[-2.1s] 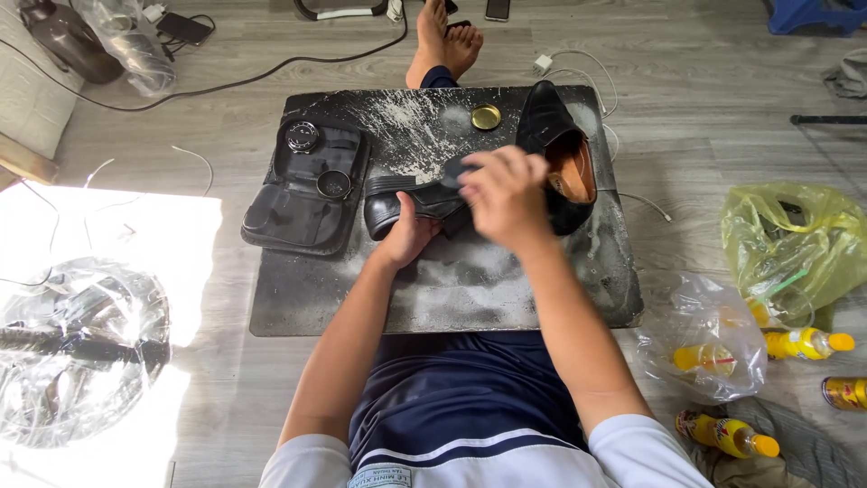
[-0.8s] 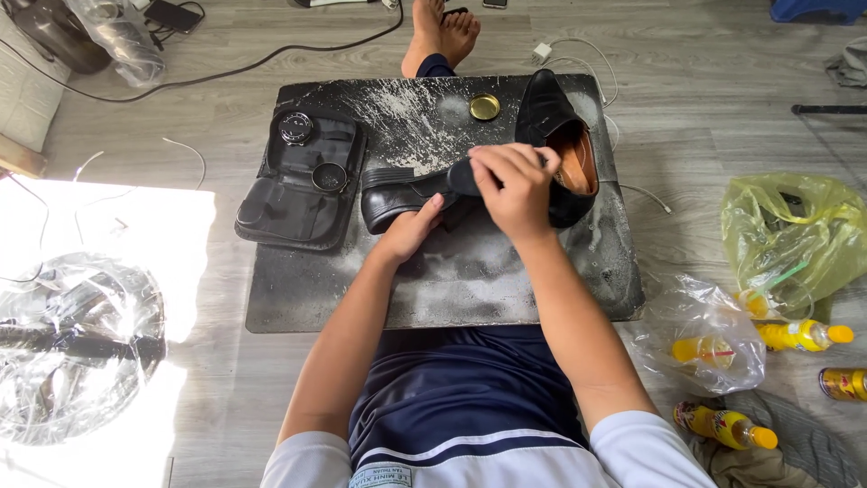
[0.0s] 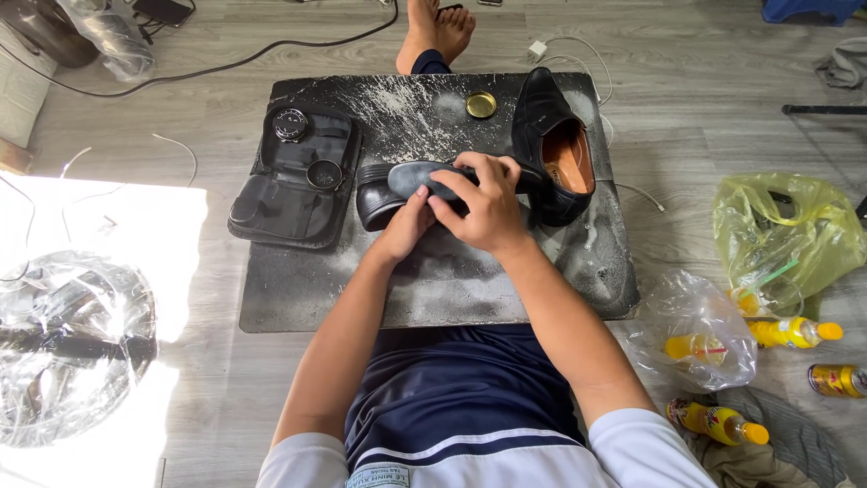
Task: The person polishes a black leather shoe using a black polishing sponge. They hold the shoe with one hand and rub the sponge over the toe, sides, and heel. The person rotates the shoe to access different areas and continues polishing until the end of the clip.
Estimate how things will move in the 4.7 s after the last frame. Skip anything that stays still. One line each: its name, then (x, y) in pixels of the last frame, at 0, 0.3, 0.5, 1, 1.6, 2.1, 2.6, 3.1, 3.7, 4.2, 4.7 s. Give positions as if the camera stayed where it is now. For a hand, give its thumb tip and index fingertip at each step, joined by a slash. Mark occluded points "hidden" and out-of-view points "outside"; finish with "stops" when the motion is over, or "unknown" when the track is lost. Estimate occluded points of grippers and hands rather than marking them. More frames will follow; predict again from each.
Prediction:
black leather shoe: (444, 198) (437, 197) (437, 193) (422, 200) (437, 195) (436, 193) (438, 196) (437, 198) (432, 202) (437, 199) (440, 198)
black oval polishing sponge: (425, 179) (436, 169) (453, 159) (436, 185) (464, 159) (464, 159) (424, 185) (459, 171) (441, 179) (444, 170) (469, 172)
left hand: (429, 169)/(453, 188) (409, 180)/(445, 187) (405, 181)/(445, 185) (393, 178)/(456, 217) (389, 179)/(450, 180) (386, 176)/(446, 177) (387, 178)/(460, 199) (395, 177)/(451, 185) (396, 176)/(448, 184) (399, 182)/(447, 182) (401, 182)/(445, 182)
right hand: (428, 196)/(433, 174) (436, 187)/(441, 155) (449, 180)/(452, 151) (421, 202)/(442, 185) (447, 174)/(462, 156) (447, 173)/(468, 162) (414, 209)/(428, 189) (449, 187)/(462, 168) (435, 197)/(445, 177) (442, 187)/(448, 171) (464, 177)/(471, 177)

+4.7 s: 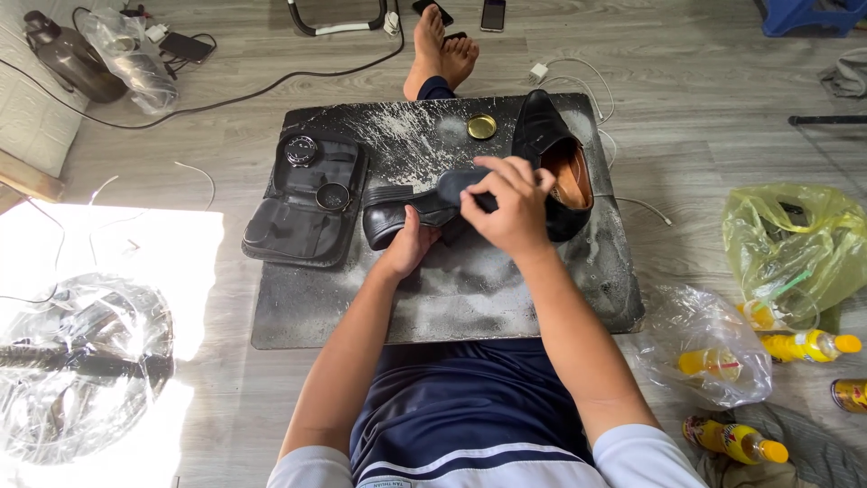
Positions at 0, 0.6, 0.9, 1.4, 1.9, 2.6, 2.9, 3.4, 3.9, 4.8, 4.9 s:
black oval polishing sponge: (469, 187) (452, 192) (476, 187) (460, 196) (459, 200) (467, 195) (496, 180) (468, 181) (460, 192) (494, 191) (492, 189)
right hand: (464, 192)/(471, 192) (450, 191)/(446, 180) (454, 198)/(469, 162) (438, 207)/(451, 177) (436, 215)/(446, 183) (445, 204)/(459, 171) (470, 190)/(489, 158) (447, 194)/(457, 164) (440, 211)/(442, 182) (471, 199)/(482, 176) (466, 197)/(480, 174)

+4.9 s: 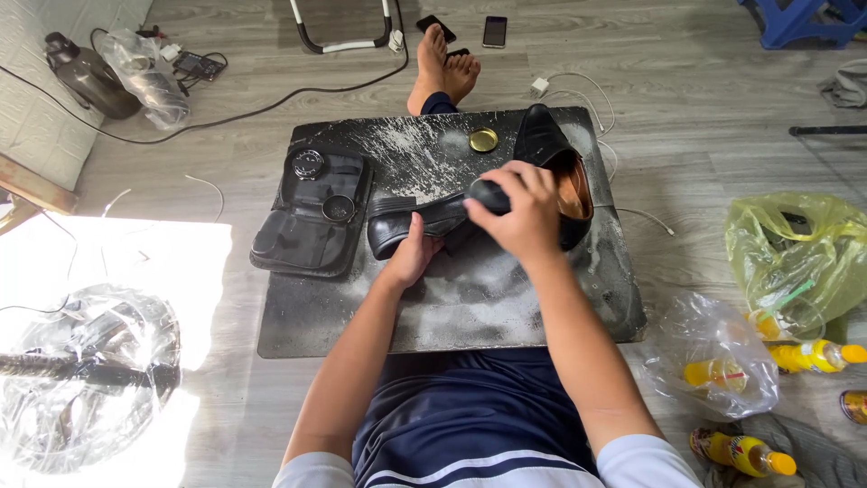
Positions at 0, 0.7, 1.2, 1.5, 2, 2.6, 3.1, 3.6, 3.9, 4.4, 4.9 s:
black oval polishing sponge: (490, 197) (483, 204) (474, 197) (483, 199) (489, 202) (466, 213) (486, 205) (496, 198) (470, 213) stops
left hand: (412, 205)/(447, 213) (412, 205)/(449, 212) (414, 208)/(446, 211) (411, 206)/(444, 206) (413, 207)/(447, 209) (407, 210)/(441, 209) (413, 208)/(444, 213) (418, 203)/(442, 217) (421, 201)/(441, 222) (423, 206)/(437, 233) (424, 204)/(438, 232)
right hand: (465, 205)/(479, 183) (462, 219)/(472, 180) (449, 208)/(468, 174) (459, 218)/(474, 178) (465, 216)/(479, 183) (436, 226)/(455, 196) (460, 206)/(481, 191) (468, 204)/(488, 171) (441, 224)/(449, 196) (456, 205)/(461, 202) (454, 203)/(457, 205)

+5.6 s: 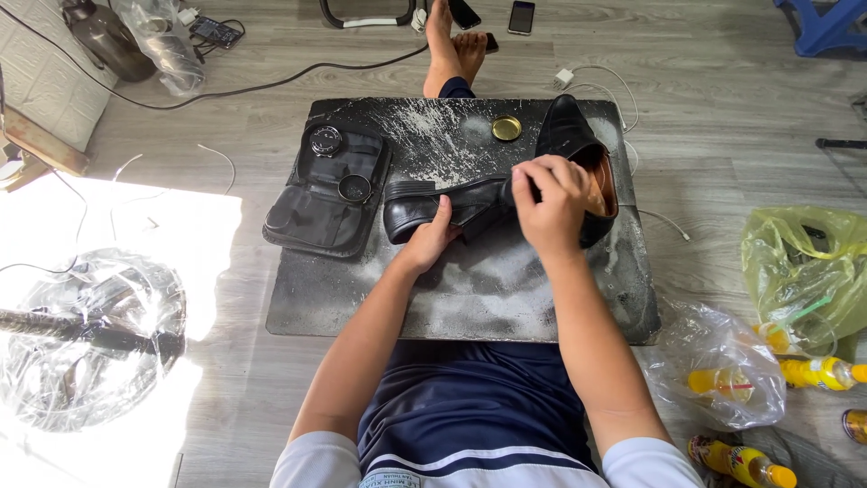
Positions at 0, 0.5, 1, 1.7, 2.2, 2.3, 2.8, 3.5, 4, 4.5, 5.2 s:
black leather shoe: (469, 205) (465, 206) (459, 209) (464, 206) (461, 205) (460, 205) (451, 209) (458, 206) (452, 178) (459, 195) (451, 212)
black oval polishing sponge: (522, 192) (505, 197) (482, 210) (497, 213) (518, 186) (491, 198) (466, 213) (489, 194) (504, 166) (486, 178) (488, 188)
left hand: (446, 193)/(456, 221) (447, 192)/(457, 222) (447, 190)/(456, 219) (448, 194)/(458, 226) (440, 193)/(455, 226) (437, 191)/(456, 223) (445, 195)/(462, 229) (450, 194)/(464, 225) (468, 200)/(452, 180) (472, 190)/(457, 209) (445, 214)/(452, 179)
right hand: (515, 170)/(516, 168) (495, 179)/(496, 176) (468, 192)/(469, 190) (484, 196)/(485, 190) (524, 167)/(515, 155) (495, 179)/(485, 172) (463, 197)/(451, 196) (495, 180)/(480, 175) (487, 177)/(506, 143) (477, 199)/(485, 154) (476, 207)/(483, 169)

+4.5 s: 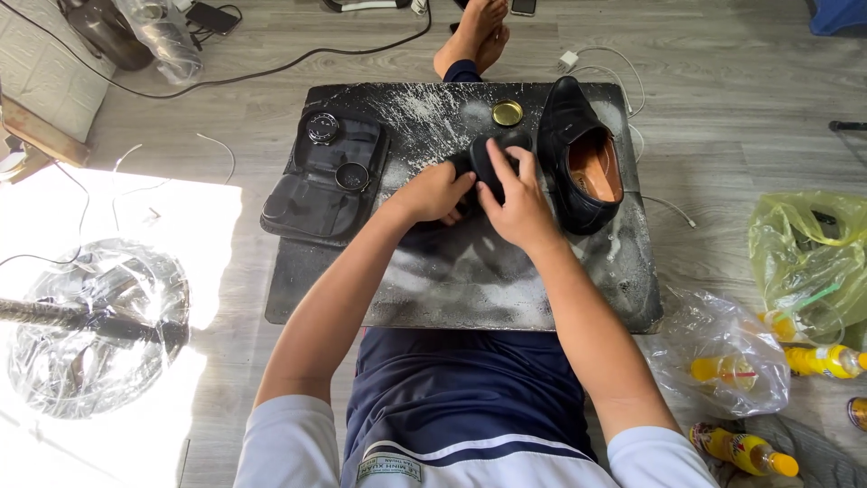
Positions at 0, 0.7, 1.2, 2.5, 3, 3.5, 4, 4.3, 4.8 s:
black leather shoe: (461, 183) (453, 201) stops
black oval polishing sponge: (489, 165) (491, 175) (496, 169) (481, 178) (479, 184) (480, 186) (484, 184) (477, 187) (476, 188)
left hand: (475, 178)/(459, 197) (447, 203)/(454, 167) (428, 197)/(433, 163) (426, 198)/(429, 169) stops
right hand: (479, 188)/(488, 141) (479, 195)/(486, 157) (486, 192)/(493, 149) (469, 195)/(467, 160) (464, 209)/(466, 163) (466, 208)/(463, 168) (476, 208)/(469, 168) (467, 210)/(464, 170) (466, 211)/(461, 172)

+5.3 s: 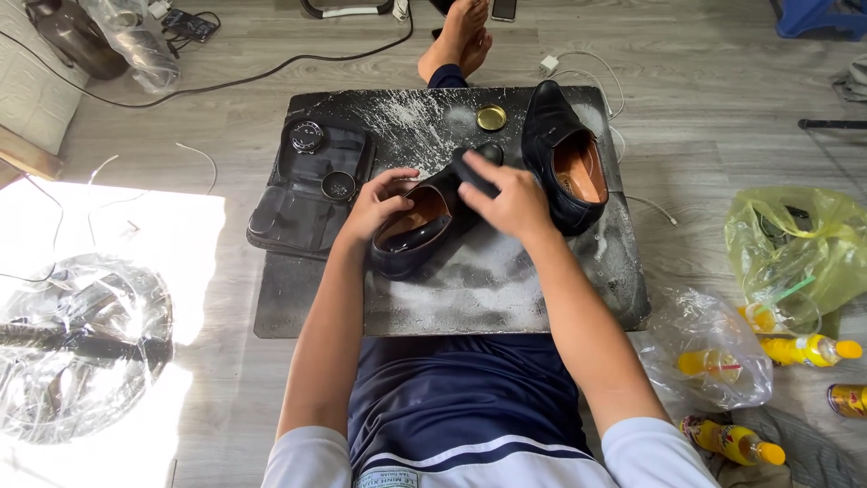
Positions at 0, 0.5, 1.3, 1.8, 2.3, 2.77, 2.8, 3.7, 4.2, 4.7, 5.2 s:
black leather shoe: (438, 209) (438, 227) stops
black oval polishing sponge: (477, 174) (475, 179) (478, 180) (478, 182) (464, 194) (463, 197) (466, 195) (482, 181) (462, 202) (474, 187) (477, 182)
right hand: (464, 192)/(463, 158) (465, 198)/(464, 167) (471, 202)/(471, 166) (468, 205)/(476, 164) (459, 214)/(455, 179) (460, 212)/(456, 181) (463, 207)/(458, 179) (470, 205)/(475, 167) (460, 220)/(453, 188) (466, 214)/(464, 174) (468, 201)/(471, 171)

